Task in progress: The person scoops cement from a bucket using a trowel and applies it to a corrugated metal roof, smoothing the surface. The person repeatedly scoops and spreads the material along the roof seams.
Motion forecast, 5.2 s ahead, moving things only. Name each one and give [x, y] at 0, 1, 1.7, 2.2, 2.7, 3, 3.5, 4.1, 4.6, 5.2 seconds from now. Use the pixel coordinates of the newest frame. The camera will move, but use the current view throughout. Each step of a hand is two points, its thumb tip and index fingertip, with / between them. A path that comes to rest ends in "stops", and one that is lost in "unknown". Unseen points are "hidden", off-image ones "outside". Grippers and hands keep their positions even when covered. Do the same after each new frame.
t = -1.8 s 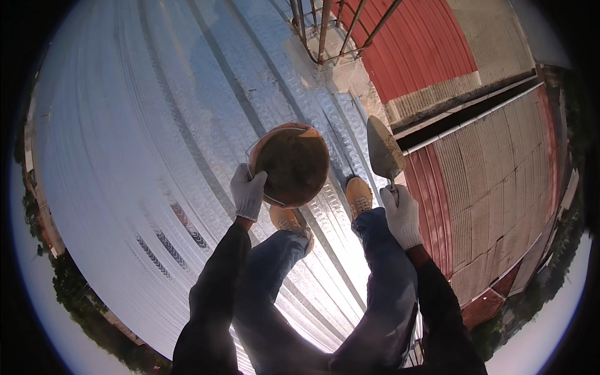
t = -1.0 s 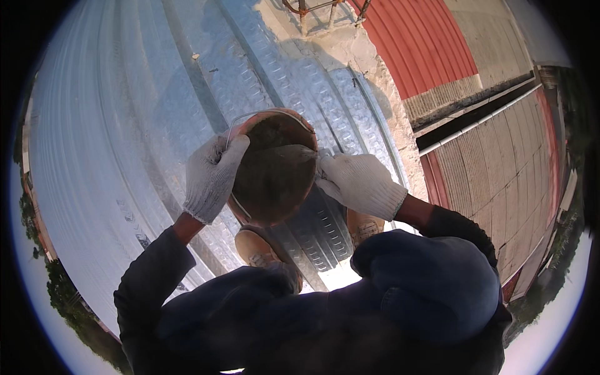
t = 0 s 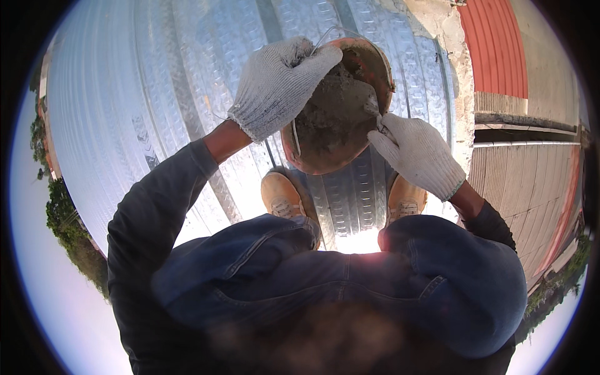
orange cement bucket: [336, 107] [328, 87] [325, 90] [323, 89] [325, 93] [331, 94] stops
pointed metal trowel: [356, 105] [430, 114] [467, 79] [459, 65] [463, 114] [465, 95] [455, 51] [461, 118] [484, 105] [475, 110]
left hand: [339, 57]/[315, 72] [298, 21]/[296, 34] [293, 24]/[293, 37] [291, 24]/[293, 35] [295, 31]/[293, 44] [304, 29]/[297, 45] [294, 27]/[291, 42] [299, 29]/[295, 43] [309, 26]/[303, 43] [304, 25]/[297, 41]
right hand: [372, 137]/[386, 138] [436, 157]/[434, 174] [472, 109]/[475, 118] [473, 83]/[482, 100] [473, 136]/[477, 146] [475, 120]/[479, 130] [471, 69]/[478, 83] [470, 143]/[473, 155] [494, 129]/[498, 135] [483, 138]/[488, 150]

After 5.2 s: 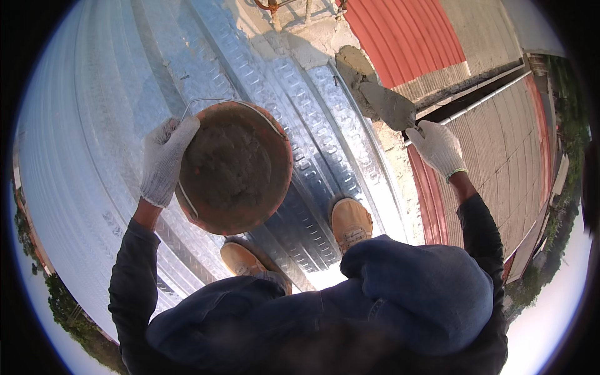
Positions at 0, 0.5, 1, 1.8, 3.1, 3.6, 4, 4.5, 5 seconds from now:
orange cement bucket: [233, 168] [232, 165] [239, 163] [246, 171] [249, 174] stops
pointed metal trowel: [394, 109] [368, 78] [355, 107] [281, 179] [276, 167] [264, 183] [265, 207] [392, 155] [410, 127]
left hand: [191, 121]/[193, 134] [193, 116]/[196, 132] [204, 110]/[206, 127] [219, 124]/[218, 139] [207, 133]/[203, 158] [210, 143]/[206, 166] [209, 137]/[208, 156] [203, 135]/[206, 152] [200, 143]/[195, 167]
right hand: [410, 132]/[422, 140] [389, 106]/[403, 115] [378, 135]/[391, 143] [310, 190]/[325, 180] [310, 194]/[322, 183] [301, 206]/[311, 198] [301, 228]/[314, 223] [391, 197]/[396, 192] [416, 166]/[422, 164]

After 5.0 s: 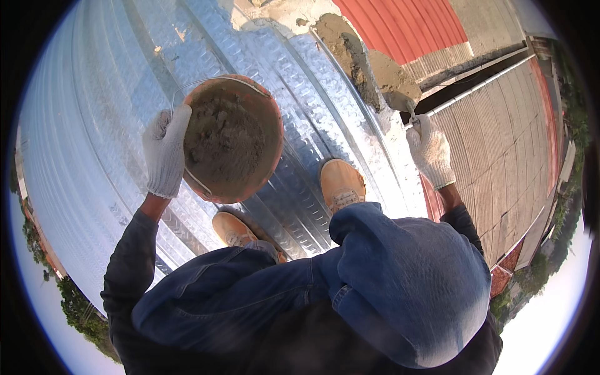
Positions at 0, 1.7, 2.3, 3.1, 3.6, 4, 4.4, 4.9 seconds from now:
orange cement bucket: [231, 139] [224, 136] [217, 139] [218, 136] [220, 133] stops
pointed metal trowel: [398, 88] [372, 76] [368, 68] [351, 51] [341, 34] [346, 38] [359, 55] [358, 49]
left hand: [183, 108]/[180, 132] [170, 107]/[174, 122] [159, 115]/[166, 125] [160, 109]/[168, 120] [168, 106]/[171, 123] [168, 102]/[172, 119] stops
right hand: [408, 128]/[415, 127] [395, 85]/[413, 95] [389, 83]/[403, 89] [370, 67]/[386, 74] [360, 48]/[375, 49] [369, 54]/[383, 58] [382, 73]/[395, 78] [373, 71]/[389, 81]

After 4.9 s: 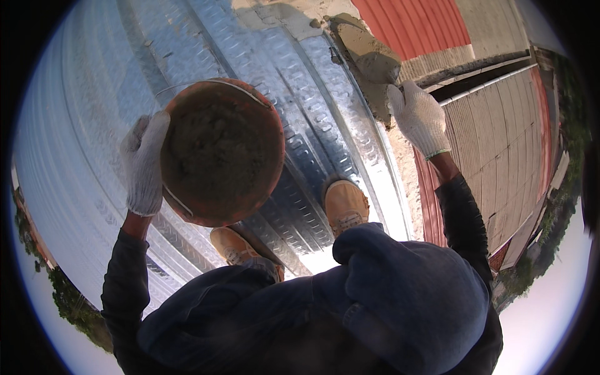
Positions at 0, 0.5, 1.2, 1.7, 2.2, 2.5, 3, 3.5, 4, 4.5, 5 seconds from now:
orange cement bucket: [221, 152] [218, 151] [222, 154] [214, 157] [217, 154] [226, 159] [231, 169] [232, 173] [230, 159] [227, 161] [223, 159]
pointed metal trowel: [376, 60] [387, 109] [386, 91] [353, 26] [393, 108] [400, 151] [309, 136] [252, 182] [276, 183] [415, 164] [409, 155]
left hand: [159, 117]/[163, 133] [154, 111]/[164, 124] [158, 123]/[167, 131] [147, 135]/[154, 137] [149, 121]/[158, 132] [168, 121]/[174, 137] [194, 134]/[189, 154] [194, 138]/[195, 150] [168, 133]/[175, 138] [162, 133]/[172, 142] [159, 137]/[167, 141]
right hand: [390, 88]/[404, 99] [401, 135]/[411, 144] [406, 111]/[417, 115] [375, 34]/[391, 40] [411, 127]/[421, 132] [416, 172]/[424, 178] [350, 170]/[361, 159] [286, 210]/[295, 194] [320, 214]/[327, 212] [403, 207]/[414, 204] [421, 183]/[427, 181]

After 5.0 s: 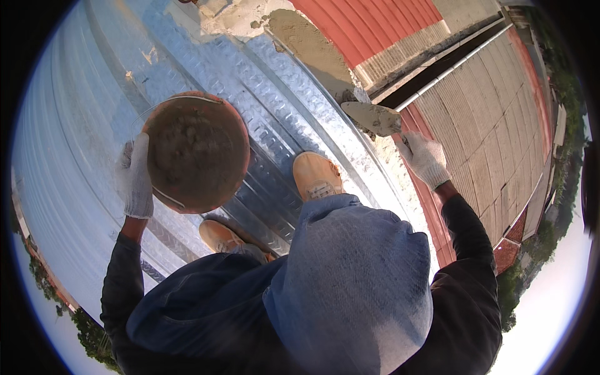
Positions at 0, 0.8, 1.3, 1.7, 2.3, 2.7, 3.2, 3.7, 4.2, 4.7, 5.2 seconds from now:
pointed metal trowel: [378, 120] [345, 77] [382, 130] [335, 65] [383, 142] [379, 93] [364, 86] [303, 25] [335, 64] [387, 145] [301, 98]
left hand: [141, 139]/[149, 143] [134, 146]/[141, 144] [137, 139]/[144, 142] [136, 145]/[143, 146] [134, 144]/[141, 143] [137, 142]/[146, 143] [141, 142]/[149, 145] [149, 135]/[155, 150] stops
right hand: [397, 145]/[405, 142] [370, 89]/[383, 94] [402, 146]/[411, 150] [361, 74]/[374, 75] [402, 159]/[411, 167] [392, 123]/[400, 130] [387, 83]/[389, 98] [321, 29]/[334, 44] [355, 77]/[375, 87] [402, 166]/[413, 173] [322, 119]/[324, 133]

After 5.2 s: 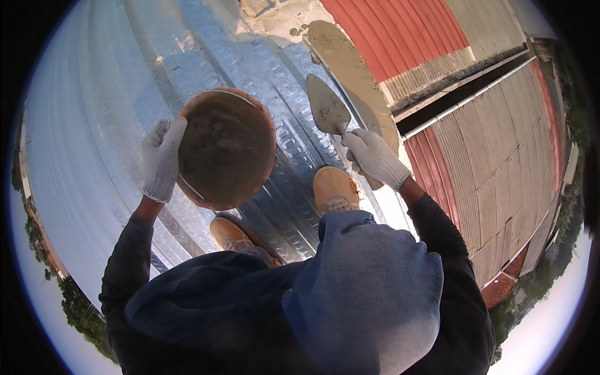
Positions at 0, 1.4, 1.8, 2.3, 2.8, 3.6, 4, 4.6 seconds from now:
pointed metal trowel: [331, 112] [280, 112] [251, 147] [241, 181] [313, 157] [420, 185] [403, 168] [393, 134]
left hand: [179, 121]/[183, 131] [189, 114]/[191, 133] [196, 119]/[199, 133] [192, 121]/[194, 136] [167, 123]/[175, 126] stops
right hand: [348, 136]/[348, 149] [323, 137]/[332, 126] [279, 164]/[287, 150] [271, 203]/[281, 194] [338, 193]/[342, 185] [413, 221]/[417, 218] [416, 189]/[420, 194] [410, 150]/[419, 157]

